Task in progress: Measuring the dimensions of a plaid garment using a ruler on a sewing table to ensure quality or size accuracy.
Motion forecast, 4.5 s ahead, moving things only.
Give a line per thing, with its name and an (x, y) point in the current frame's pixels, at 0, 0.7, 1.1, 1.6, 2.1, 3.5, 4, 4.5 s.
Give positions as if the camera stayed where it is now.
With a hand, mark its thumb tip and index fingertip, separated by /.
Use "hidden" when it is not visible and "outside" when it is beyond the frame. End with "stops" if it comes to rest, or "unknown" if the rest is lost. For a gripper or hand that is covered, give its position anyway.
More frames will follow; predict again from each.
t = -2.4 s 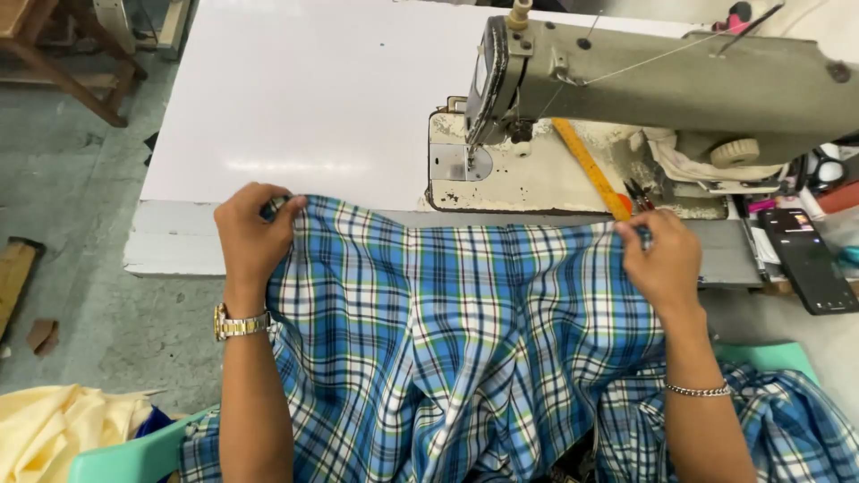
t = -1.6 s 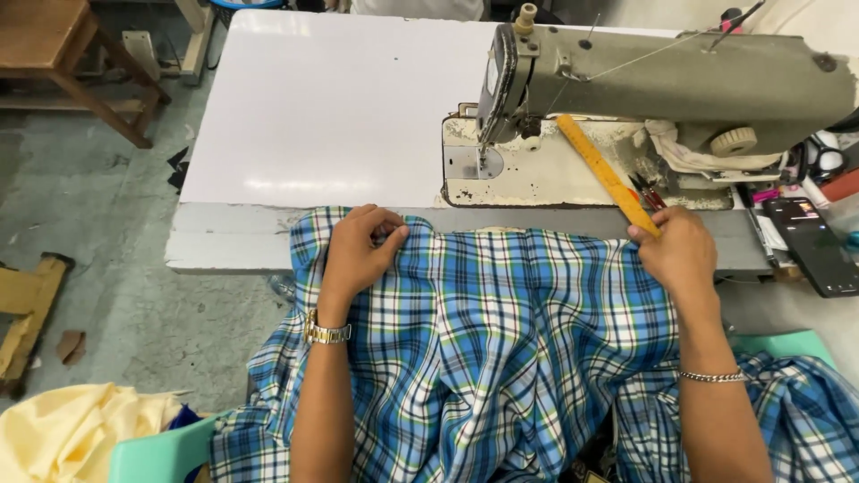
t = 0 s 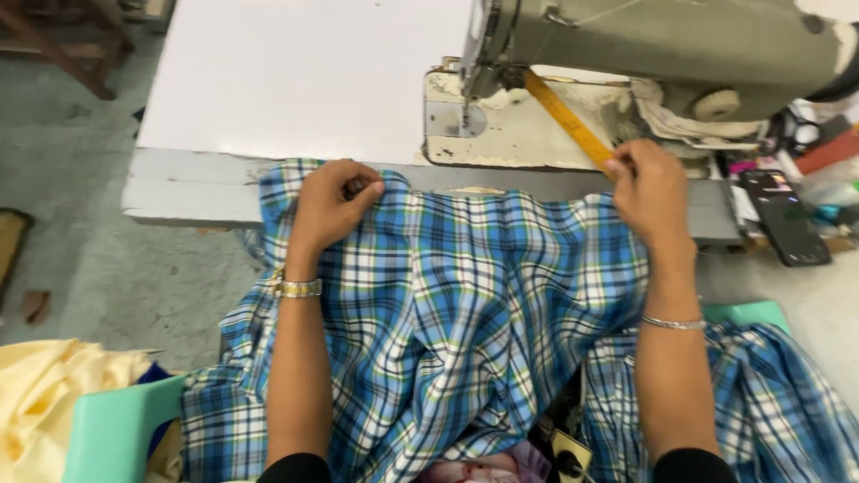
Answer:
blue plaid garment: (450, 309) (466, 303) (463, 298) (461, 290) (463, 290) (463, 287) (451, 298) (426, 295)
yellow ruler: (572, 123) (524, 179) (497, 211) (481, 186) (481, 185) (491, 190) (494, 189) (437, 217)
left hand: (385, 189)/(382, 181) (383, 184)/(382, 189) (381, 184)/(380, 187) (383, 182)/(381, 181) (382, 183)/(381, 183) (373, 182)/(369, 190) (369, 176)/(363, 180) (364, 214)/(361, 182)

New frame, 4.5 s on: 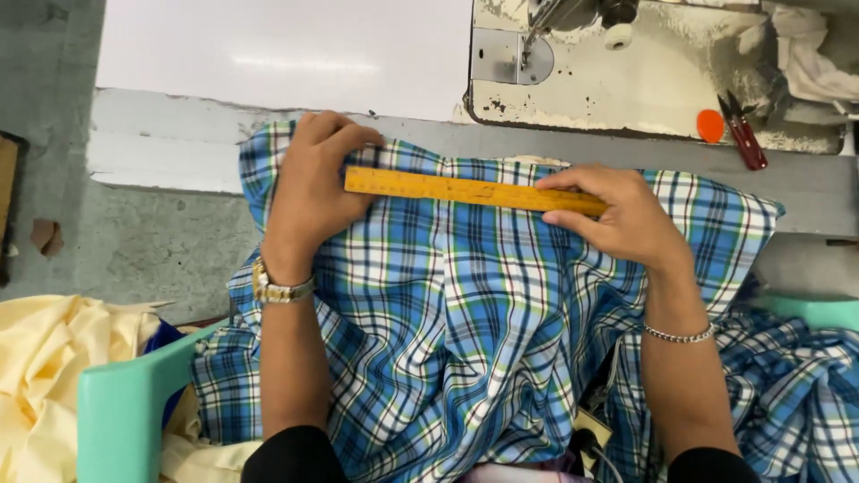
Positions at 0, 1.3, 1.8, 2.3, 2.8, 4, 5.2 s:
blue plaid garment: (456, 295) (461, 314) (443, 270) (425, 228) (428, 255) (391, 289) (447, 288)
yellow ruler: (474, 192) (569, 173) (632, 172) (707, 170) (802, 169) (771, 275) (465, 194)
left hand: (385, 189)/(382, 149) (314, 213)/(256, 225) unknown
right hand: (546, 218)/(544, 190) (673, 213)/(669, 201) unknown

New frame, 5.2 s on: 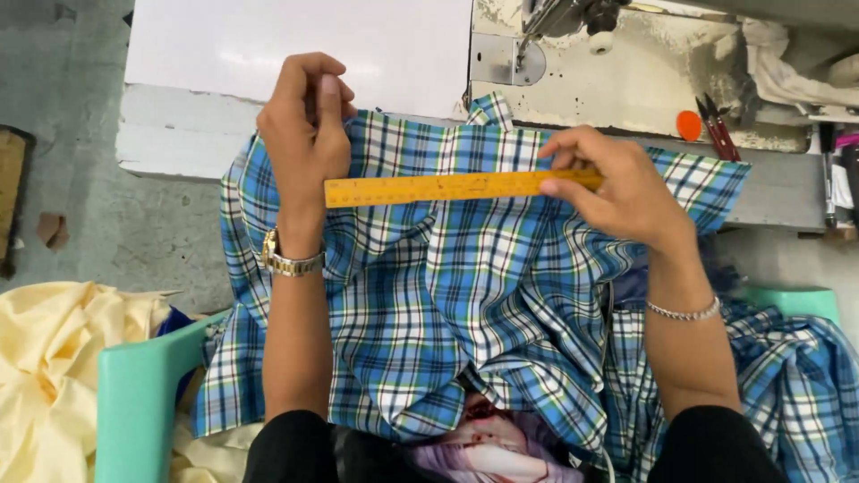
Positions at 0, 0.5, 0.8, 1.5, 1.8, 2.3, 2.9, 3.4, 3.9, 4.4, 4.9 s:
blue plaid garment: (443, 275) (441, 250) stops
yellow ruler: (460, 186) (476, 160) (475, 143) stops
left hand: (323, 77)/(343, 76) (319, 104)/(331, 90) (371, 116)/(376, 112) (371, 123)/(360, 124) (373, 126)/(362, 127) (375, 127)/(361, 126) (375, 128)/(362, 128) (376, 127)/(361, 128) (374, 128)/(358, 139) (374, 129)/(355, 142) (378, 135)/(358, 143)
right hand: (547, 183)/(544, 161) (545, 157)/(552, 145) (535, 152)/(544, 150) (531, 156)/(542, 145) stops

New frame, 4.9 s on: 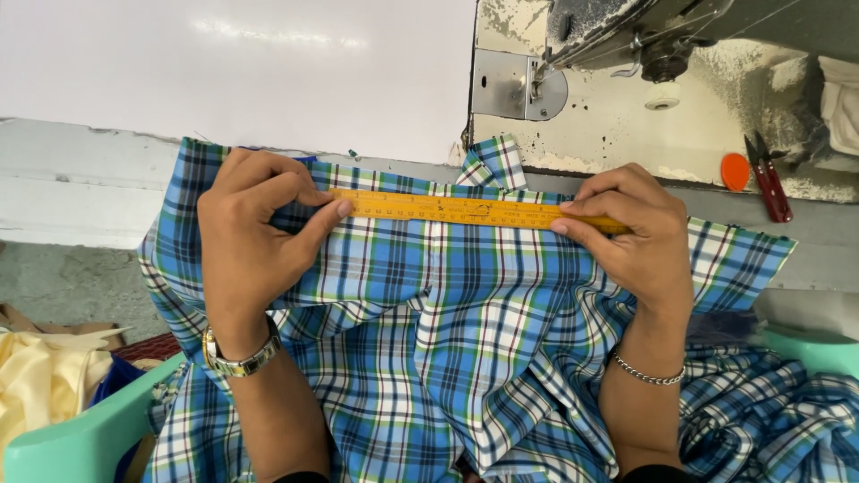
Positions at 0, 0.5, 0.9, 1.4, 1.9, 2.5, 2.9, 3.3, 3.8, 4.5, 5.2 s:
right hand: (550, 222)/(564, 208) (554, 220)/(566, 208) (554, 224)/(568, 210) (552, 225)/(567, 211) (549, 224)/(565, 212) (550, 224)/(564, 214) (549, 225)/(564, 216) (550, 226)/(564, 218) (550, 227)/(566, 219) (741, 172)/(767, 157) (710, 178)/(743, 171)

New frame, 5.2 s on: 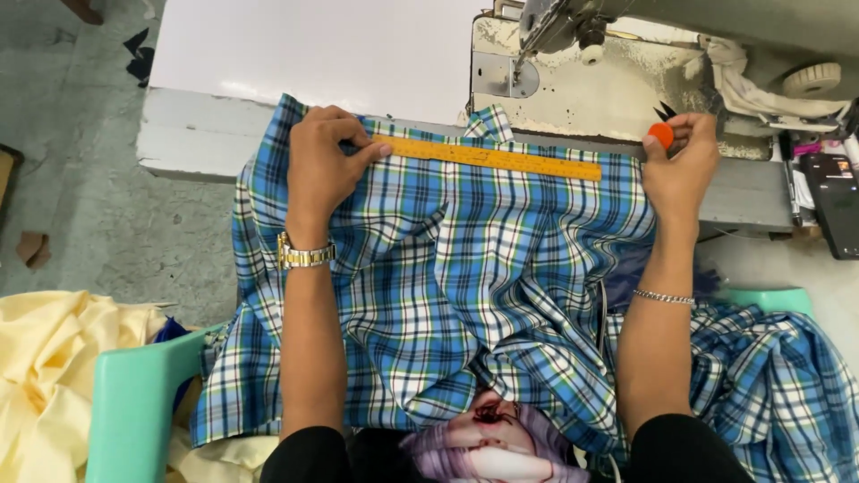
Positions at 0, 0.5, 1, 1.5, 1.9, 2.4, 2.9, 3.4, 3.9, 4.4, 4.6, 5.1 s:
orange tailor's chalk: (660, 136) (551, 116) (551, 150) stops
right hand: (648, 136)/(668, 126) (539, 114)/(539, 118) (542, 147)/(544, 149) stops

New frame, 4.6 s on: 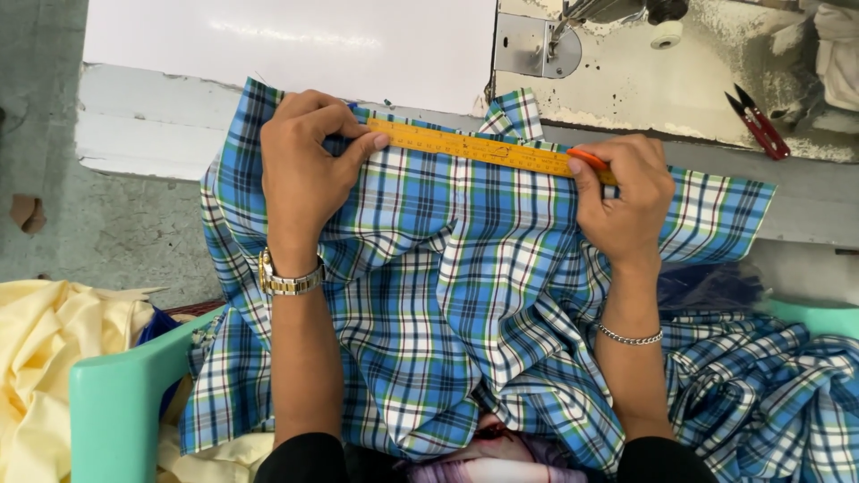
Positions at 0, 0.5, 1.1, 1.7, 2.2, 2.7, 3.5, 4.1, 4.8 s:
orange tailor's chalk: (587, 158) (587, 158) (588, 158) (589, 159) (589, 159) (587, 160) (586, 161) (588, 159) (393, 110)
left hand: (388, 133)/(364, 135) (392, 135)/(361, 136) (387, 137)/(367, 138) (386, 136)/(369, 137) (385, 131)/(367, 139) (383, 129)/(366, 136) (382, 129)/(364, 136) (383, 132)/(360, 139) (389, 153)/(355, 159)
right hand: (573, 154)/(579, 154) (574, 153)/(578, 153) (574, 151)/(578, 151) (576, 150)/(580, 152) (574, 152)/(579, 152) (572, 154)/(578, 153) (570, 154)/(576, 152) (571, 152)/(578, 153) (380, 109)/(396, 131)

